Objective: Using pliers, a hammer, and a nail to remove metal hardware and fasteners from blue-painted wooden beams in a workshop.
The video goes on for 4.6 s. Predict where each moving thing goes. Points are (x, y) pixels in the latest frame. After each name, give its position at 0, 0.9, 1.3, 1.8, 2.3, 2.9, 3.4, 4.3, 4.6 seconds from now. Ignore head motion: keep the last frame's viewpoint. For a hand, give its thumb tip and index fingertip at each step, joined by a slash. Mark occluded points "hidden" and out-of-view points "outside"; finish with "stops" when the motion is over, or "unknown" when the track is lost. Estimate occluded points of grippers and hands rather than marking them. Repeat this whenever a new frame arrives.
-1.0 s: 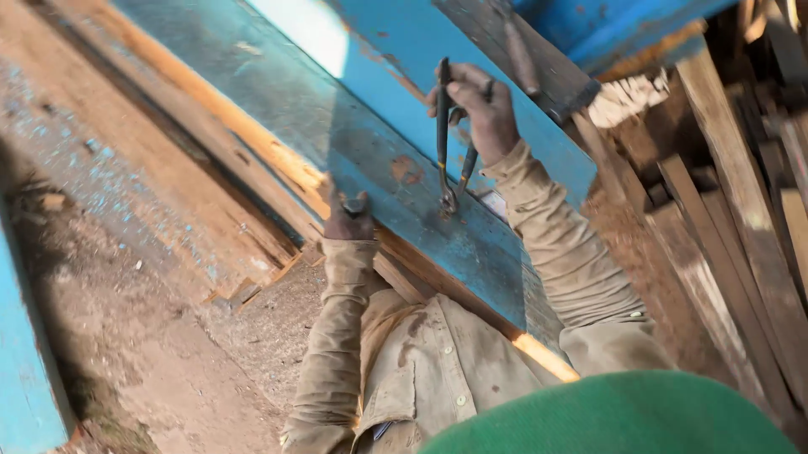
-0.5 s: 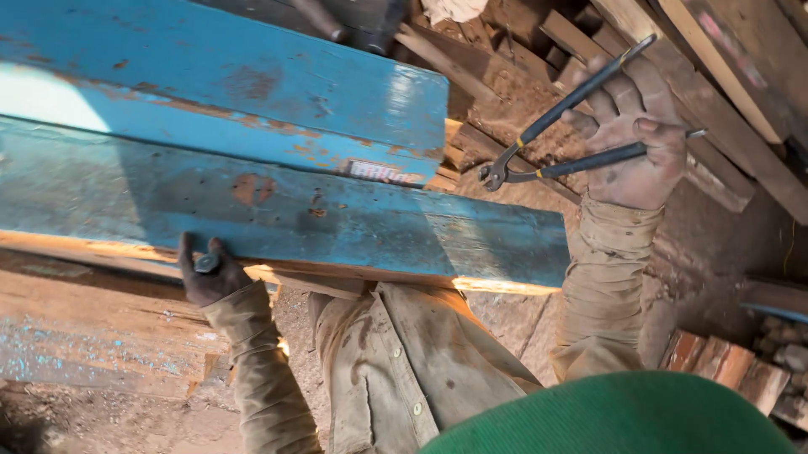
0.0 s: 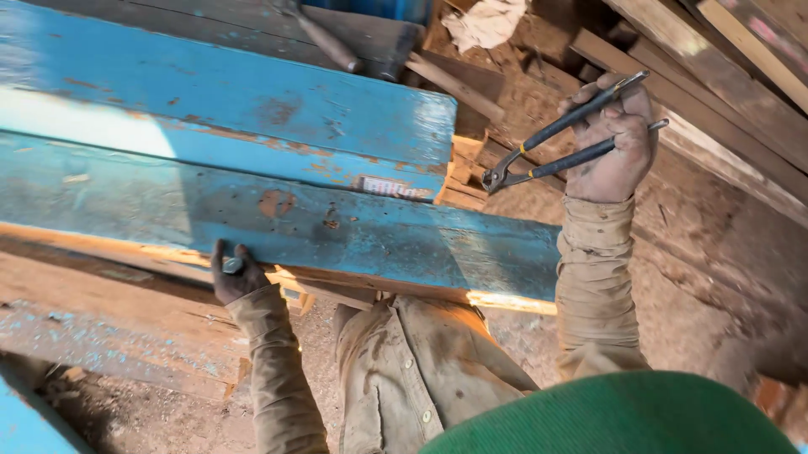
black-handled pincer pliers: (562, 143) (358, 127) (347, 121) (295, 42) (304, 36) (315, 67) stops
long weathered blue wooden beam: (227, 208) (227, 208) (227, 208) (227, 208) (227, 208) (238, 207) (255, 198) (265, 243) (285, 238)
large steel nail punch: (232, 265) (238, 278) (238, 279) (244, 275) (242, 268) (238, 271) (239, 277) (419, 358) (478, 370)
left hand: (240, 246)/(222, 239) (239, 258)/(219, 253) (238, 260)/(217, 257) (242, 259)/(222, 256) (241, 253)/(220, 249) (237, 256)/(221, 252) (233, 261)/(222, 255) (420, 345)/(405, 344) (483, 359)/(461, 356)
right hand: (616, 120)/(605, 84) (326, 167)/(336, 113) (323, 147)/(330, 108) (261, 63)/(270, 31) (276, 54)/(278, 33) (442, 212)/(448, 197) (463, 186)/(478, 193) (494, 233)/(488, 231) (475, 234)/(465, 234)

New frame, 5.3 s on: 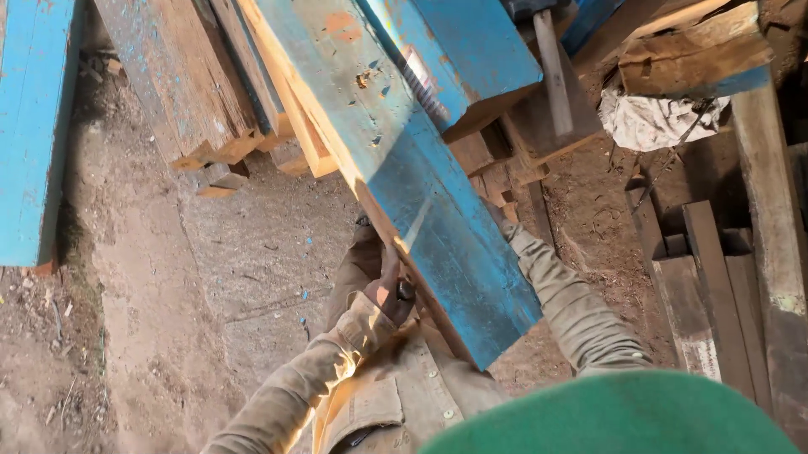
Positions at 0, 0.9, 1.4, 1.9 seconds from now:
long weathered blue wooden beam: (347, 44) (352, 104) (355, 93) (355, 93)
large steel nail punch: (405, 290) (367, 280) (401, 196) (340, 71)
left hand: (403, 288)/(387, 243) (364, 288)/(376, 257) (390, 212)/(405, 153) (299, 83)/(316, 74)
right hand: (474, 198)/(462, 199) (512, 271)/(511, 271) (389, 208)/(399, 189) (359, 55)/(374, 58)

